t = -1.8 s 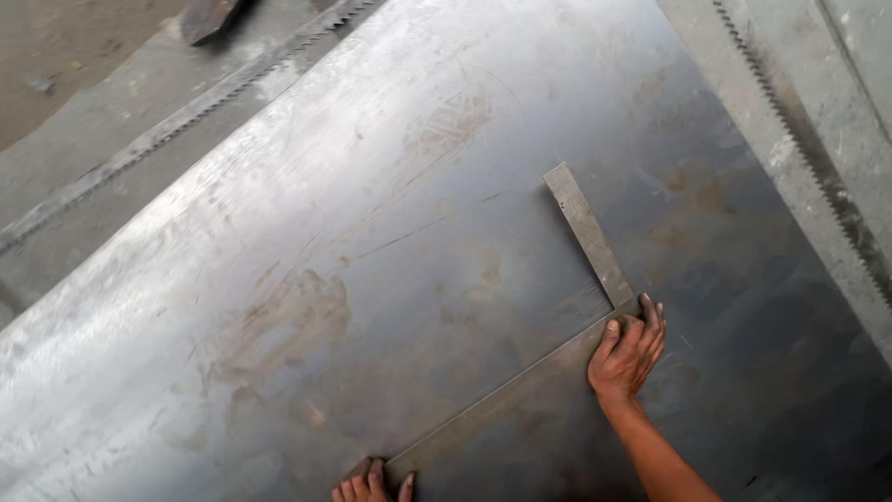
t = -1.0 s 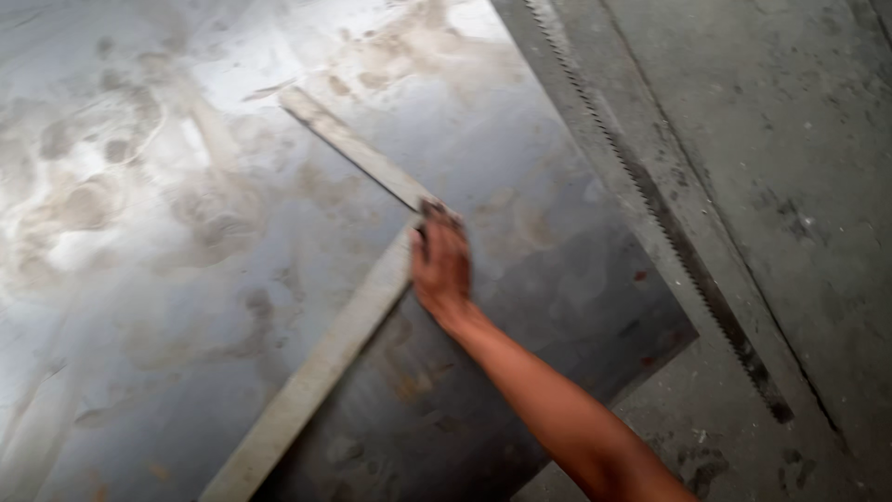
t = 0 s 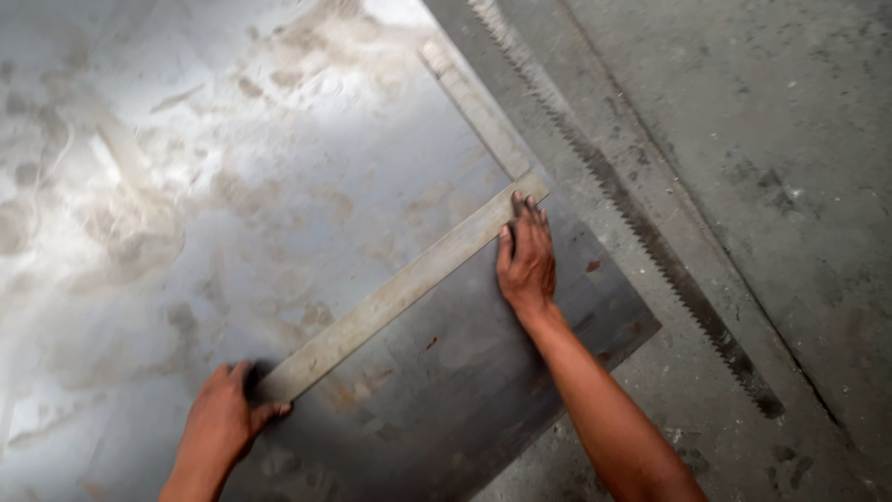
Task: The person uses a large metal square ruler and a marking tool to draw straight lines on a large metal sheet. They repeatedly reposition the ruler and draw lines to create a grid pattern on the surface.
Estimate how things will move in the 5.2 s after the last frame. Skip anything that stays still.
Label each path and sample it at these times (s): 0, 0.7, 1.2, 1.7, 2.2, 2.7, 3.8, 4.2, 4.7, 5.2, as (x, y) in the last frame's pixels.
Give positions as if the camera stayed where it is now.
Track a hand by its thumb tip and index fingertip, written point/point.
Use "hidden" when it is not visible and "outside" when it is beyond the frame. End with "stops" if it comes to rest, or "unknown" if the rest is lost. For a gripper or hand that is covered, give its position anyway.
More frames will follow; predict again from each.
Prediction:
L-shaped metal square ruler: (421, 275) (414, 284) (413, 284) (420, 285) (411, 284) (408, 294) (344, 344) (347, 340) (403, 298) (363, 316)
small yellow marking tool: hidden (409, 330) (414, 320) (411, 321) (409, 322) (391, 448) (273, 465) (223, 472) hidden hidden
left hand: (287, 409)/(251, 368) (294, 409)/(261, 377) (294, 413)/(260, 380) (298, 407)/(265, 374) (290, 413)/(259, 381) (267, 372)/(263, 369) (254, 417)/(258, 392) (264, 412)/(267, 391) (284, 349)/(286, 347) (220, 441)/(189, 413)
right hand: (506, 226)/(509, 214) (408, 335)/(400, 322) (417, 325)/(408, 314) (474, 365)/(480, 355) (408, 327)/(403, 318) (399, 453)/(390, 443) (274, 479)/(266, 472) (229, 477)/(216, 470) outside (465, 275)/(483, 238)

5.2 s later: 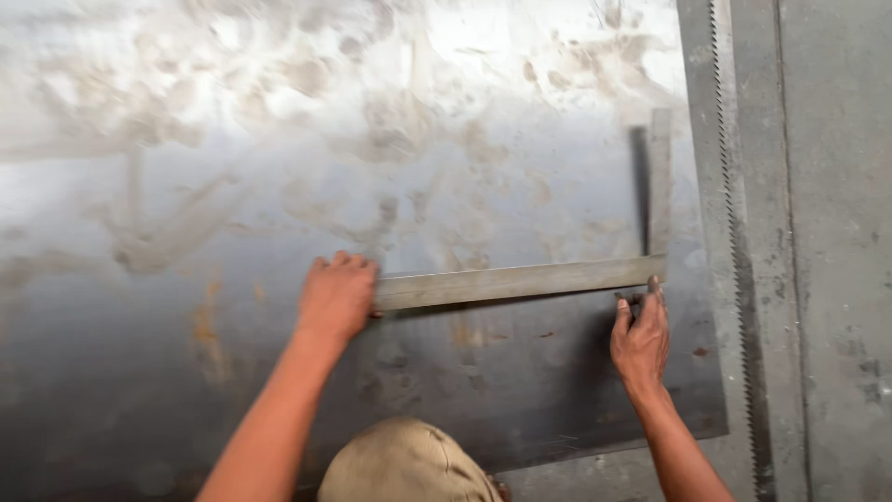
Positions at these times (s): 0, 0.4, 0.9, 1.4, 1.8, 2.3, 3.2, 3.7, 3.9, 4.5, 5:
L-shaped metal square ruler: (530, 280) (244, 326) (181, 333) (220, 324) (223, 324) (207, 332) (226, 328) (230, 327) (222, 324) (216, 331) (190, 342)
small yellow marking tool: hidden hidden hidden (307, 346) (306, 346) (286, 350) (210, 359) (215, 362) (217, 363) (226, 366) outside
left hand: (374, 309)/(367, 276) (36, 396)/(9, 345) (48, 362)/(35, 322) (63, 364)/(51, 320) (60, 366)/(45, 323) (50, 370)/(43, 332) (41, 377)/(19, 348) (43, 375)/(25, 339) (40, 374)/(22, 344) (52, 376)/(31, 345) (52, 315)/(58, 312)
right hand: (619, 295)/(647, 274) (387, 327)/(398, 311) (300, 311)/(318, 295) (308, 351)/(318, 340) (305, 351)/(318, 336) (284, 356)/(290, 350) (210, 363)/(207, 352) (267, 451)/(280, 430) (217, 368)/(217, 358) (226, 375)/(226, 377) outside

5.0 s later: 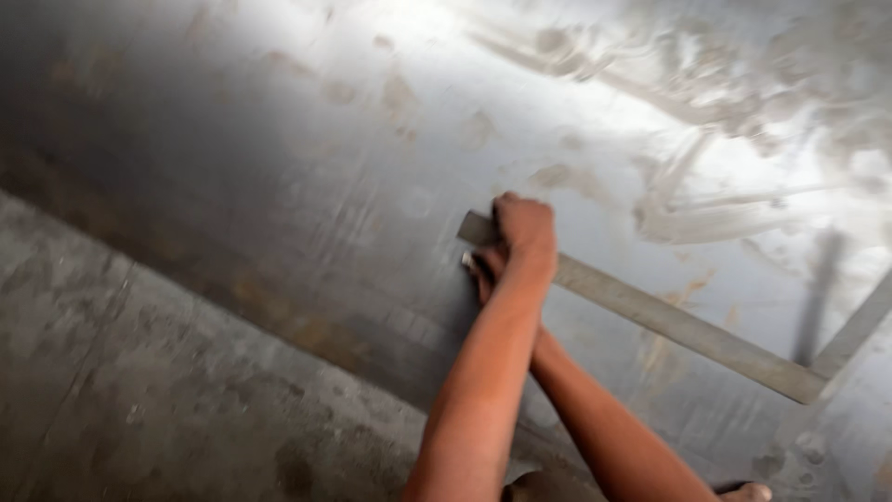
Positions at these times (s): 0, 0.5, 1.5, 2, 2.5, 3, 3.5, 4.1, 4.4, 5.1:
L-shaped metal square ruler: (662, 317) (649, 313) (540, 255) (529, 259) (529, 260) (523, 251) (523, 253) (527, 255) (522, 256) (543, 257)
small yellow marking tool: (471, 265) (460, 246) (630, 346) (617, 341) (600, 357) (503, 266) (498, 265) (504, 272) (500, 275) hidden
left hand: (533, 216)/(530, 215) (529, 241)/(523, 229) (400, 212)/(389, 156) (385, 217)/(369, 176) (393, 217)/(389, 171) (399, 218)/(388, 176) (399, 220)/(387, 177) (400, 218)/(387, 176) (397, 222)/(386, 183) (414, 209)/(407, 168)
right hand: (478, 283)/(478, 272) (455, 257)/(456, 251) (635, 352)/(636, 348) (620, 346)/(621, 343) (599, 364)/(604, 352) (500, 272)/(505, 262) (502, 269)/(503, 266) (500, 273)/(504, 263) (499, 278)/(496, 280) (581, 127)/(589, 126)

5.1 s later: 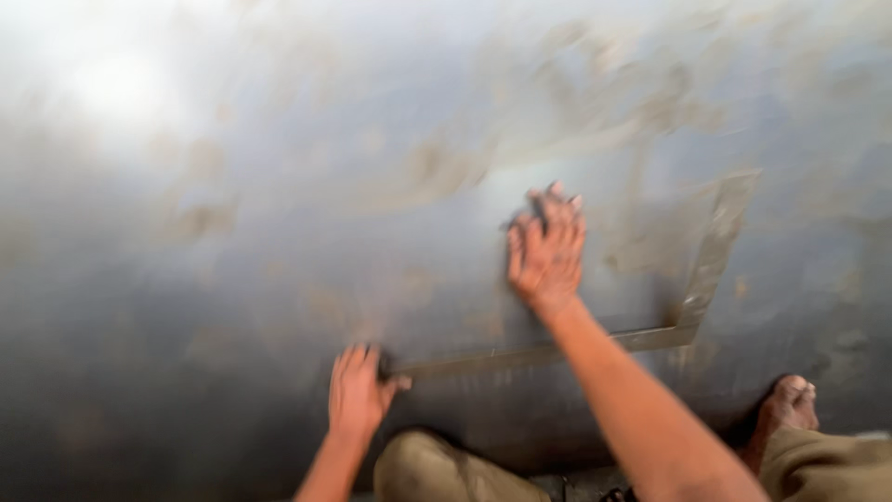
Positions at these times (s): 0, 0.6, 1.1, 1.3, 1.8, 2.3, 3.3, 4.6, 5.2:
L-shaped metal square ruler: (544, 354) (519, 350) (362, 376) (359, 376) (361, 360) (352, 377) (348, 380) (345, 391) (342, 389)
small yellow marking tool: hidden hidden hidden (442, 399) (448, 388) (405, 398) (317, 416) hidden (284, 417)
left hand: (408, 381)/(376, 346) (395, 370)/(371, 348) (224, 402)/(189, 367) (219, 404)/(195, 364) (218, 395)/(188, 360) (215, 394)/(202, 360) (216, 409)/(191, 379) stops
right hand: (514, 224)/(522, 215) (522, 225)/(527, 214) (453, 394)/(479, 380) (446, 408)/(450, 399) (452, 397)/(453, 388) (439, 412)/(453, 396) (316, 419)/(317, 413) (354, 419)/(362, 417) (287, 421)/(286, 417)

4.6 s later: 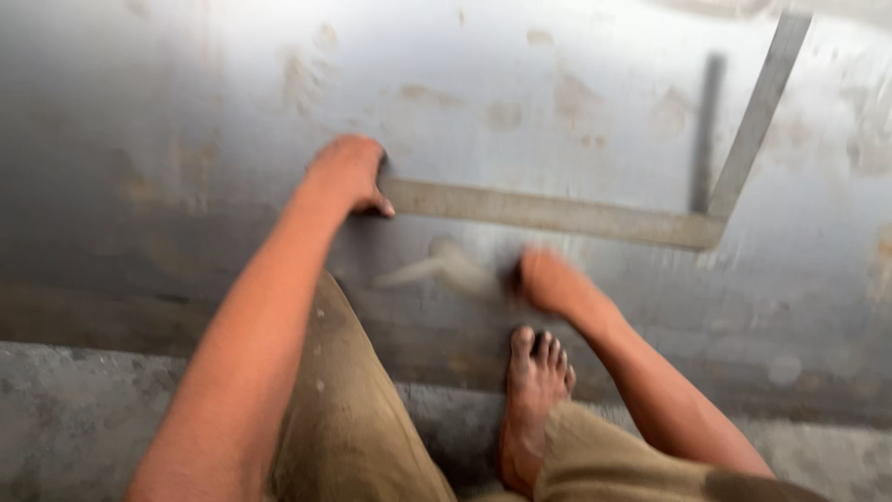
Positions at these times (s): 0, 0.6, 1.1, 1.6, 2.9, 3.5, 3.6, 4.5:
L-shaped metal square ruler: (557, 213) (561, 205) (562, 205) (560, 204) (491, 192) (502, 195) (505, 196) (517, 195)
small yellow marking tool: hidden (489, 221) (491, 223) (512, 247) (602, 243) (623, 242) (625, 241) (403, 250)
left hand: (386, 209)/(367, 168) (387, 209)/(366, 171) (387, 212)/(367, 170) (386, 208)/(368, 167) (303, 188)/(277, 132) (317, 198)/(291, 153) (320, 197)/(296, 152) (343, 140)/(340, 140)
right hand: (516, 283)/(525, 283) (491, 226)/(492, 222) (494, 230)/(495, 225) (514, 257)/(515, 247) (607, 248)/(611, 243) (627, 246)/(628, 243) (629, 247)/(629, 244) (423, 265)/(401, 247)

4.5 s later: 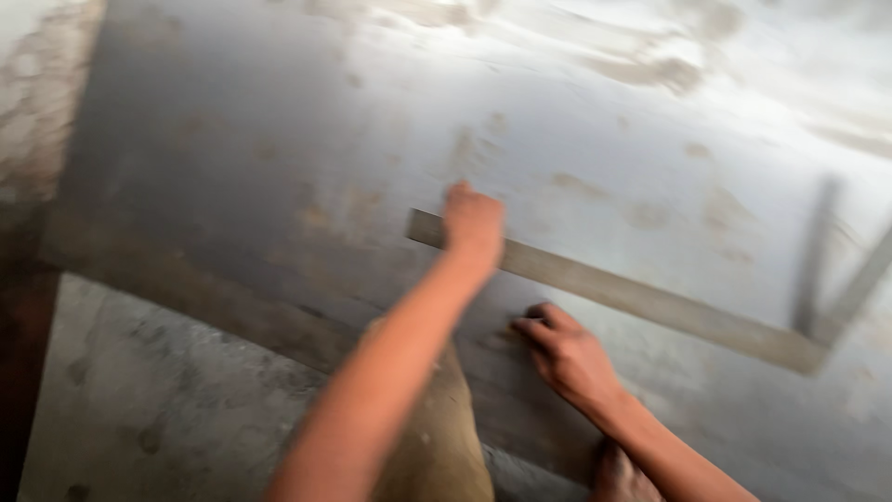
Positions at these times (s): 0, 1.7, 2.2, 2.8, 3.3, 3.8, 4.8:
L-shaped metal square ruler: (641, 300) (419, 247) (643, 306) (398, 187) (347, 197) (354, 205) (353, 206)
small yellow marking tool: (521, 328) (540, 228) (845, 359) (671, 297) (513, 240) (407, 250) hidden
left hand: (484, 215)/(480, 213) (240, 308)/(203, 283) (468, 253)/(473, 228) (257, 150)/(254, 97) (261, 184)/(259, 153) stops
right hand: (537, 347)/(521, 324) (561, 242)/(555, 232) (798, 351)/(825, 352) (582, 253)/(609, 251) (494, 235)/(520, 228) (404, 252)/(409, 240) (382, 348)/(400, 345)

